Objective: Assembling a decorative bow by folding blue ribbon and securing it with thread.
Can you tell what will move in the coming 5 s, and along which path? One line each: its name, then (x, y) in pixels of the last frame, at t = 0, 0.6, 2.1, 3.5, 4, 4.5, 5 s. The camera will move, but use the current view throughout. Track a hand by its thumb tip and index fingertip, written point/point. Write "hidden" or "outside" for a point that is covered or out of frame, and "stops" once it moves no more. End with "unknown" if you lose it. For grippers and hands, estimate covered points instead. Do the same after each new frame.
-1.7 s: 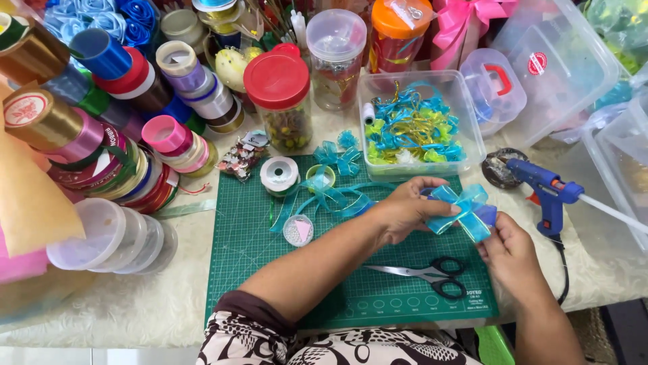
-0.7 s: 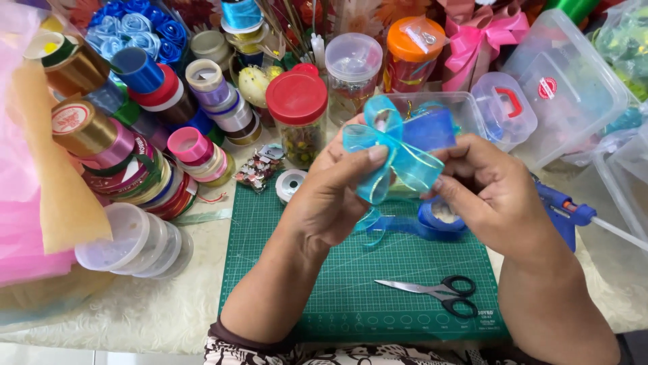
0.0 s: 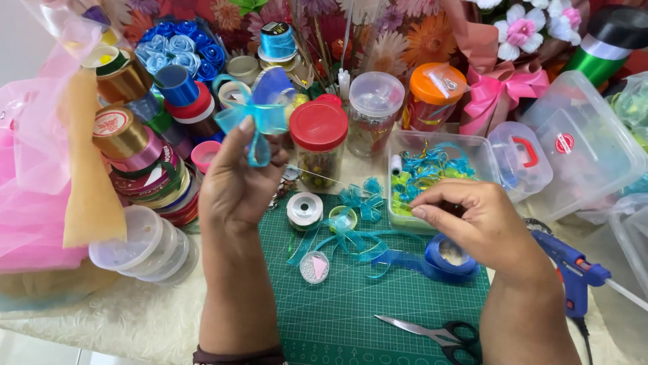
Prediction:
turquoise and blue ribbon bow: (258, 112) (97, 123) (217, 125) (356, 225) (350, 212) (360, 229) (386, 216)
needle with white thread: (339, 182) (314, 189) (402, 246) (392, 266) (398, 239) (404, 213) (409, 188)
left hand: (250, 122)/(253, 123) (101, 132)/(41, 137) (213, 133)/(181, 91) (344, 220)/(364, 138) (344, 210)/(362, 136) (354, 227)/(376, 148) (378, 214)/(385, 145)
right hand: (417, 209)/(413, 210) (491, 199)/(493, 206) (460, 239)/(476, 233) (395, 222)/(372, 225) (355, 221)/(344, 214) (363, 215)/(365, 215) (420, 182)/(416, 186)

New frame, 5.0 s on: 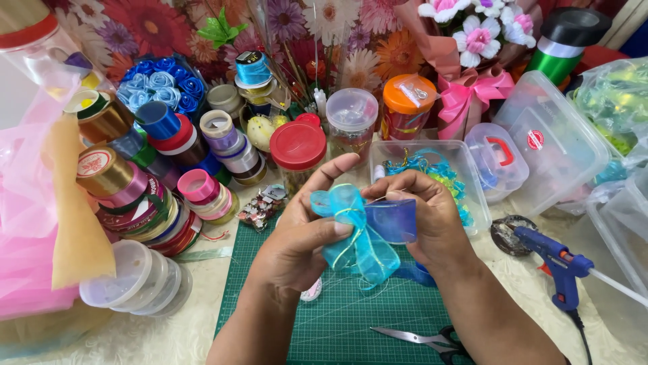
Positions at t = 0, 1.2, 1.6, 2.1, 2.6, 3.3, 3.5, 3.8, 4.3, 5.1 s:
turquoise and blue ribbon bow: (361, 227) (373, 177) (376, 180) (378, 180) (378, 180) (381, 181) (382, 183) (384, 182) (373, 181) (375, 184)
needle with white thread: (383, 198) (370, 212) (372, 212) (373, 212) (374, 212) (376, 212) (376, 213) (376, 212) (374, 249) (374, 251)
left hand: (348, 227)/(354, 159) (364, 185)/(319, 140) (371, 189)/(325, 142) (372, 190)/(328, 142) (371, 189)/(328, 144) (380, 189)/(329, 146) (381, 191)/(330, 150) (379, 188)/(330, 147) (366, 189)/(340, 148) (365, 194)/(346, 152)
right hand: (391, 191)/(389, 195) (375, 212)/(378, 200) (377, 210)/(379, 201) (378, 209)/(381, 199) (379, 209)/(382, 201) (384, 206)/(385, 200) (382, 205)/(382, 200) (381, 203)/(383, 197) (376, 207)/(380, 205) (379, 205)/(385, 206)

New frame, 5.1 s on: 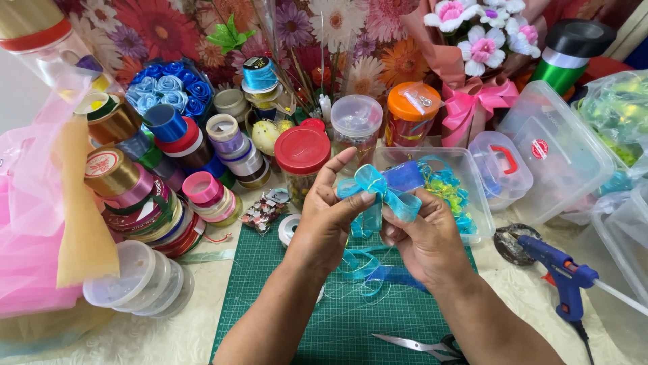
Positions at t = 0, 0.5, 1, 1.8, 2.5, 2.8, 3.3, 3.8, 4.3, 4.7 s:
turquoise and blue ribbon bow: (379, 189) (389, 185) (392, 186) (388, 181) (379, 187) stops
needle with white thread: (377, 255) (381, 224) (380, 225) (380, 228) (374, 259) (374, 260) (380, 256) (381, 251) (378, 267) (381, 256)
left hand: (368, 199)/(351, 157) (384, 194)/(335, 148) (382, 193)/(338, 157) (382, 191)/(333, 142) (366, 195)/(337, 138) (365, 195)/(332, 135) (370, 194)/(339, 138) (367, 191)/(334, 134) (364, 201)/(343, 134) (365, 197)/(336, 132)

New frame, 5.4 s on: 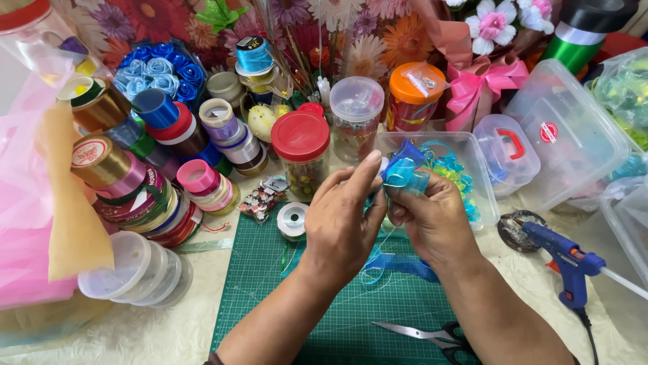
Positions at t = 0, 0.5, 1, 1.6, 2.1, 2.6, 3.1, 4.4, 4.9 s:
turquoise and blue ribbon bow: (403, 172) (399, 173) (389, 175) (383, 178) (392, 177) (392, 174) (384, 179) (396, 190) (393, 188)
needle with white thread: (385, 236) (386, 236) (382, 239) (377, 249) (374, 254) (376, 252) (376, 248) stops
left hand: (381, 182)/(379, 151) (375, 184)/(347, 141) (366, 185)/(322, 122) (360, 184)/(320, 120) (364, 181)/(332, 123) (382, 183)/(341, 133) (370, 187)/(331, 132) (393, 194)/(357, 133) (391, 193)/(357, 134)
right hand: (386, 190)/(391, 192) (383, 189)/(390, 188) (380, 191)/(392, 195) (377, 196)/(392, 201) (380, 194)/(388, 197) (386, 188)/(393, 184) (379, 196)/(383, 187) (412, 176)/(418, 164) (412, 179)/(409, 177)

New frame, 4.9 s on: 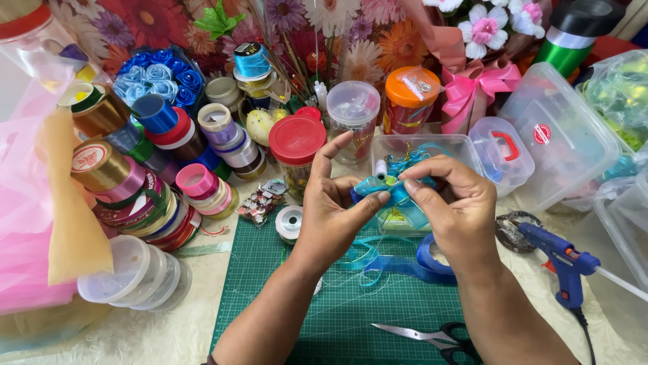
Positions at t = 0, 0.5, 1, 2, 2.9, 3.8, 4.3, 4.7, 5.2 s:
turquoise and blue ribbon bow: (390, 190) (387, 189) (386, 187) (386, 195) (386, 193) (354, 165) (200, 134) (46, 177) (3, 191)
needle with white thread: (375, 246) (373, 248) (375, 248) (374, 251) (370, 256) (362, 228) (314, 175) (295, 190) (296, 210)
left hand: (388, 194)/(354, 136) (390, 194)/(358, 137) (393, 195)/(355, 135) (397, 202)/(358, 141) (394, 202)/(361, 137) (345, 164)/(299, 124) (193, 142)/(146, 131) (43, 186)/(10, 198) (5, 203)/outside
right hand: (408, 180)/(405, 179) (401, 185)/(407, 186) (408, 188)/(399, 186) (406, 200)/(404, 197) (403, 182)/(404, 192) (361, 215)/(366, 178) (412, 203)/(393, 210) (510, 199)/(505, 192) (518, 200)/(515, 198)

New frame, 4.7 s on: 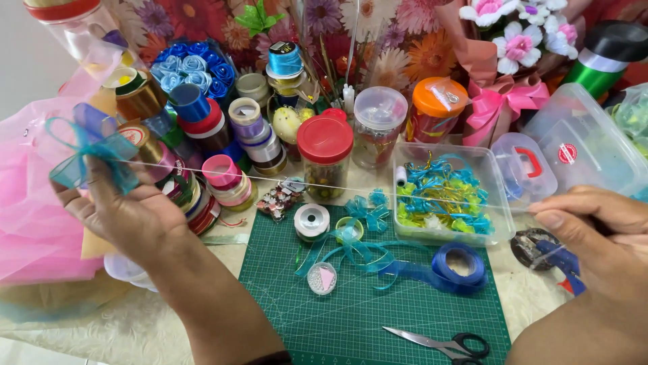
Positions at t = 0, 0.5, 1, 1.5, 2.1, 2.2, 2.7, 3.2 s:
turquoise and blue ribbon bow: (93, 152) (54, 162) (417, 181) (412, 199) (424, 225) (421, 227) (404, 229) (393, 220)
needle with white thread: (324, 187) (320, 206) (417, 228) (418, 245) (484, 206) (499, 209) (504, 229) hidden
left hand: (92, 160)/(57, 169) (57, 172)/outside (415, 188)/(373, 138) (422, 201)/(395, 155) (424, 226)/(418, 167) (419, 231)/(419, 169) (403, 234)/(412, 167) (390, 217)/(390, 148)
right hand: (543, 211)/(537, 204) (546, 214)/(543, 212) (421, 220)/(421, 213) (432, 191)/(433, 195) (559, 146)/(555, 153) (624, 143)/(618, 153) (620, 151)/(633, 144) (412, 249)/(451, 246)

